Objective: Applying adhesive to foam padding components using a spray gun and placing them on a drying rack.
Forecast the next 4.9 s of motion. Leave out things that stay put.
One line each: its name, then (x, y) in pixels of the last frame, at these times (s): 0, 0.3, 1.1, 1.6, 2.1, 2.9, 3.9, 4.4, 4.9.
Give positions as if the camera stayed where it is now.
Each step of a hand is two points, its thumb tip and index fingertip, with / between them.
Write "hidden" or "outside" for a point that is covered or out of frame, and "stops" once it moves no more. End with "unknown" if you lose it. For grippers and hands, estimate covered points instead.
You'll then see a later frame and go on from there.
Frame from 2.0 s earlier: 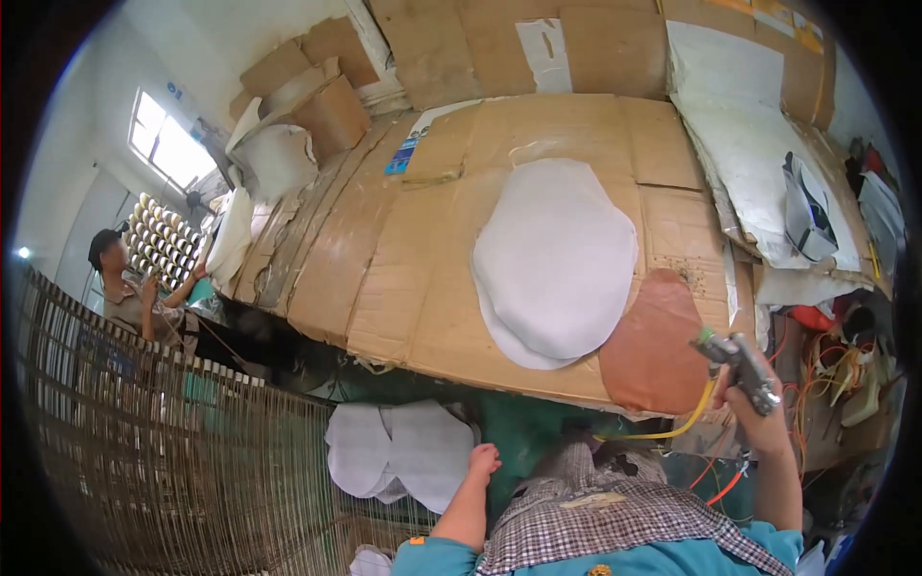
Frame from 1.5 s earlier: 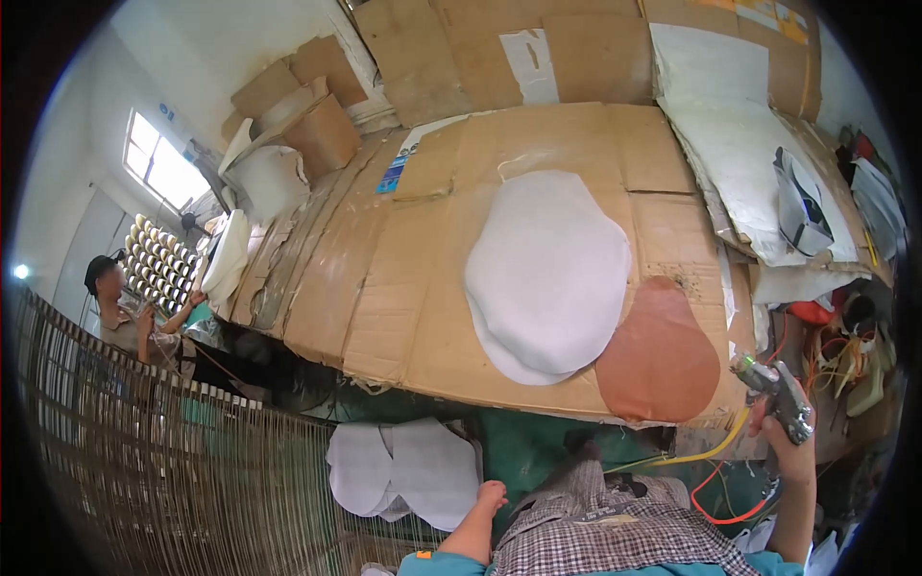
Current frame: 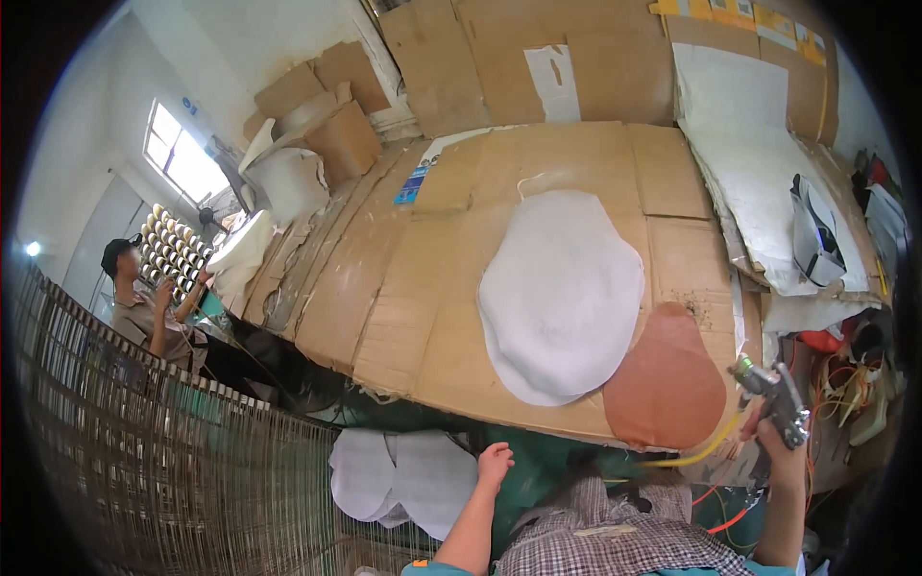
metal spray gun: (775, 396) (762, 415) (767, 440) (773, 396) (785, 397) (785, 419) (754, 469) (771, 501) (771, 509)
white foam padding sheet: (560, 294) (560, 294) (566, 293) (569, 289) (567, 290) (573, 291) (431, 401) (366, 477) (355, 495)
left hand: (509, 453)/(509, 447) (508, 429)/(507, 423) (540, 382)/(527, 376) (538, 379)/(532, 385) (536, 377)/(523, 373) (507, 348)/(500, 347) (311, 383)/(331, 353) (294, 455)/(285, 438) (285, 466)/(287, 438)
right hand: (760, 426)/(767, 387) (753, 446)/(760, 393) (756, 474)/(761, 423) (760, 432)/(767, 382) (765, 431)/(774, 384) (747, 449)/(758, 401) (737, 495)/(751, 441) (749, 528)/(773, 476) (749, 533)/(774, 484)

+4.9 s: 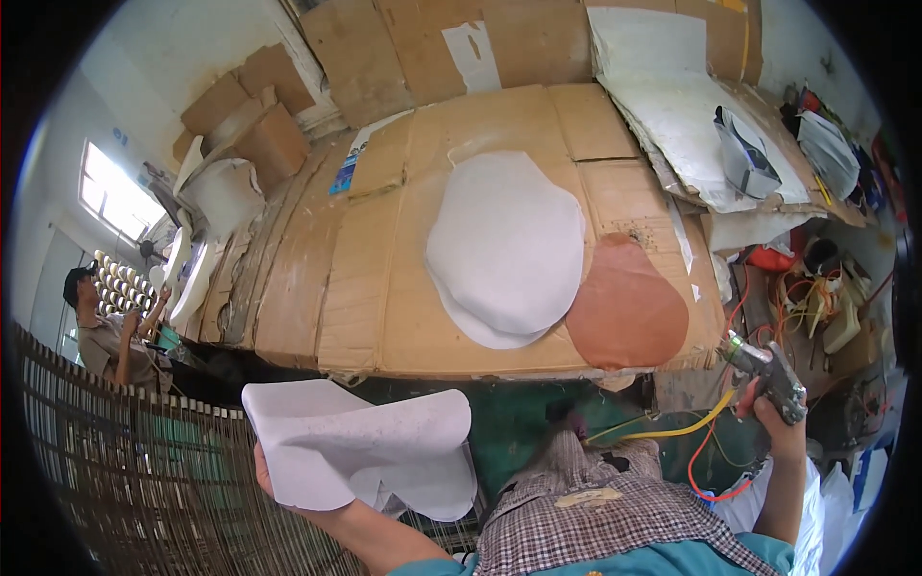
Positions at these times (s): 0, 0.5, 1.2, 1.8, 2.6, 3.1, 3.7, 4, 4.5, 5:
metal spray gun: (768, 374) (759, 414) (750, 345) (759, 379) (762, 360) (611, 254) (619, 251) stops
white foam padding sheet: (346, 436) (350, 438) (360, 426) (362, 426) (373, 420) (370, 452) (466, 544) (428, 565) outside outside
left hand: (268, 453)/(264, 426) (267, 446)/(278, 411) (278, 432)/(290, 397) (284, 431)/(300, 392) (288, 415)/(304, 384) (294, 471)/(296, 445) outside outside outside (431, 494)/(428, 488)
right hand: (755, 407)/(760, 360) (750, 441)/(751, 389) (738, 376)/(739, 334) (746, 402)/(751, 353) (757, 374)/(751, 333) (572, 296)/(569, 288) (410, 508)/(396, 502) (387, 551)/(378, 537) outside (509, 352)/(501, 337)

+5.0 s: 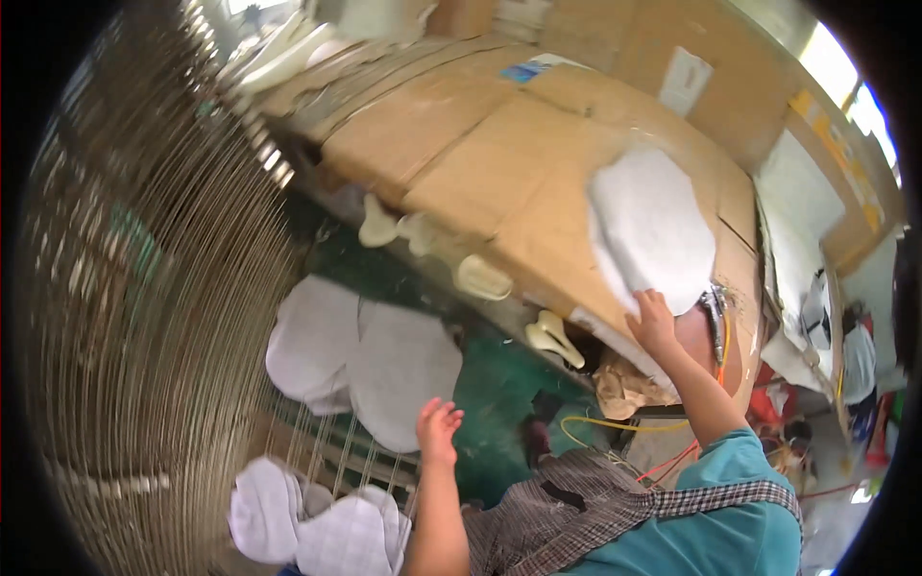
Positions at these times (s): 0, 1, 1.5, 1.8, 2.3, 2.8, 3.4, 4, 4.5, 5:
metal spray gun: (716, 310) (716, 310) (716, 310) (716, 310) (716, 310) (716, 310) (716, 310) (731, 314) (787, 379) (807, 388)
white foam padding sheet: (654, 233) (623, 299) (482, 385) (376, 465) (343, 542) (343, 542) (343, 542) (343, 542) hidden hidden
wire rack shelf: hidden hidden hidden hidden (218, 448) (213, 422) (357, 435) stops
left hand: (445, 409)/(439, 400) (592, 351)/(582, 333) (422, 465)/(414, 447) (331, 529)/(324, 516) outside (167, 535)/(166, 523) (455, 514)/(452, 509) (506, 426)/(498, 417) (476, 399)/(477, 398) (511, 383)/(508, 379)
right hand: (631, 318)/(636, 300) (681, 259)/(692, 250) (569, 340)/(570, 336) (423, 422)/(428, 418) (414, 510)/(415, 507) (483, 435)/(480, 432) (682, 321)/(684, 313) (729, 326)/(734, 310) (785, 388)/(788, 360) (808, 400)/(808, 369)

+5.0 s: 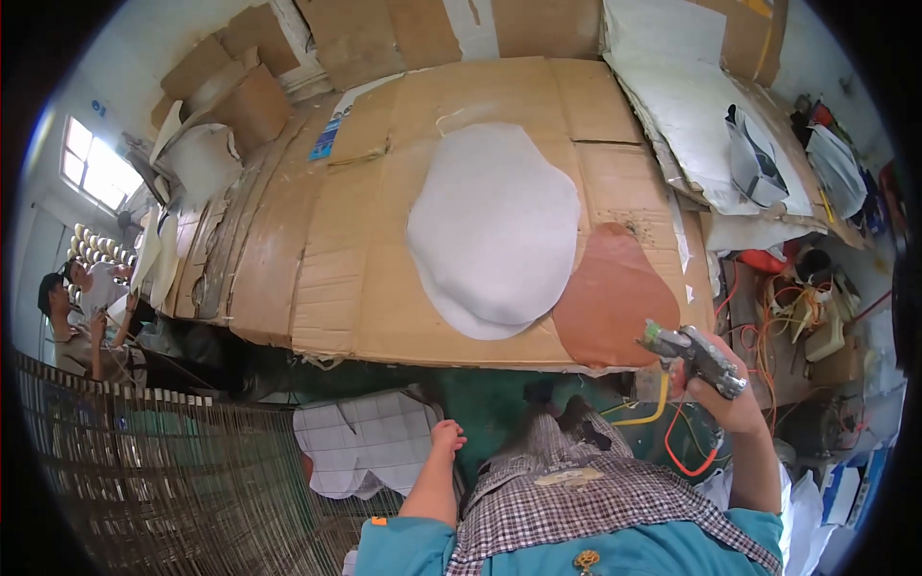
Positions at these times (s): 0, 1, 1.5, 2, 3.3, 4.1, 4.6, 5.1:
metal spray gun: (697, 357) (750, 414) (749, 390) (731, 353) (737, 356) (743, 385) (735, 421) (738, 416)
white foam padding sheet: (494, 225) (494, 225) (494, 225) (494, 225) (494, 220) (307, 440) (310, 441) (346, 421)
left hand: (455, 426)/(455, 421) (462, 423)/(463, 419) (465, 337)/(463, 329) (475, 303)/(455, 297) (500, 302)/(490, 298) (237, 435)/(251, 391) (243, 442)/(259, 398) (259, 423)/(271, 386)
right hand: (696, 382)/(693, 327) (740, 436)/(745, 386) (739, 416)/(743, 371) (722, 385)/(720, 337) (728, 376)/(727, 338) (734, 408)/(736, 365) (723, 448)/(728, 396) (726, 442)/(730, 400)

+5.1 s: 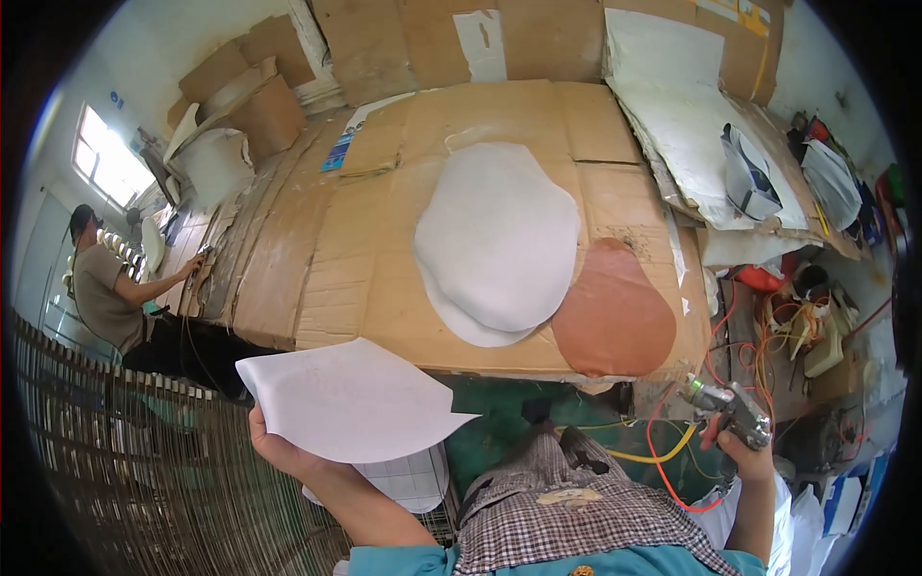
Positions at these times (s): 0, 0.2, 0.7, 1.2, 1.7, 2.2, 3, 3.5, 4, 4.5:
metal spray gun: (733, 410) (751, 393) (724, 370) (727, 364) (740, 363) (717, 315) (602, 279) stops
white foam padding sheet: (350, 400) (345, 399) (339, 402) (343, 399) (346, 398) (342, 406) (360, 523) (338, 517) (332, 471) (321, 444)
left hand: (262, 404)/(277, 369) (267, 397)/(283, 360) (270, 401)/(287, 365) (271, 386)/(285, 359) (272, 394)/(286, 366) (267, 407)/(281, 374) (285, 548)/(282, 522) (300, 526)/(299, 518) (289, 513)/(286, 503) (288, 491)/(291, 484)
right hand: (722, 434)/(725, 395) (739, 422)/(738, 402) (711, 398)/(713, 368) (713, 393)/(718, 353) (731, 386)/(732, 358) (713, 332)/(706, 312) (421, 460)/(418, 445) (385, 513)/(401, 529) (342, 433)/(345, 418) (324, 419)/(321, 407)

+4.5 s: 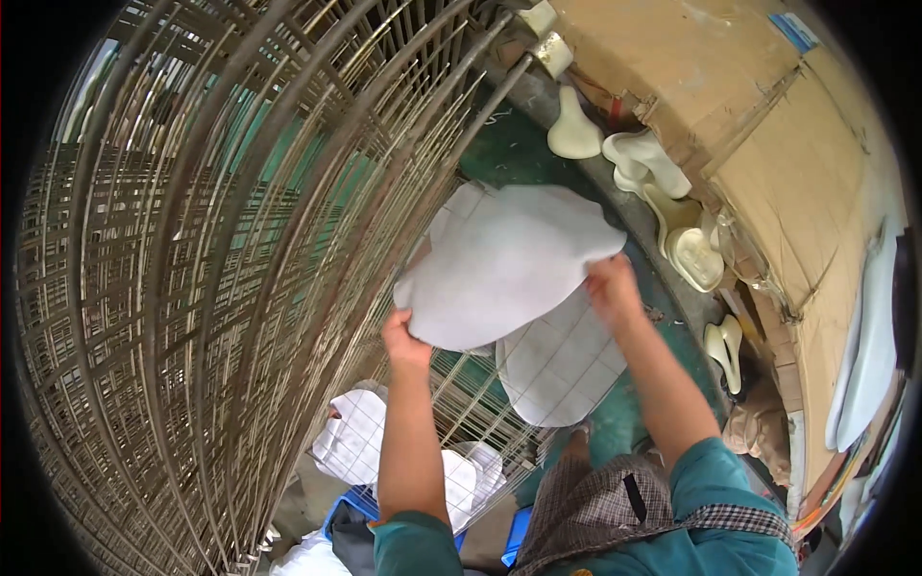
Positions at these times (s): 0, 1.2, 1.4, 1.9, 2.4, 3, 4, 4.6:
white foam padding sheet: (504, 265) (469, 264) stops
white foam padding sheet: (870, 343) (852, 378) (824, 383) (717, 427) (594, 368) (591, 347) stops
left hand: (404, 310)/(412, 294) (805, 444)/(806, 422) (773, 446)/(775, 418) (586, 510)/(584, 479) (527, 461)/(515, 435) (578, 435)/(564, 420) (807, 428)/(823, 407) (655, 425)/(651, 415)
right hand: (585, 266)/(586, 239) (828, 422)/(831, 418) (873, 378)/(880, 374) (802, 419)/(806, 414) (668, 299)/(667, 294) (832, 440)/(844, 425) unknown

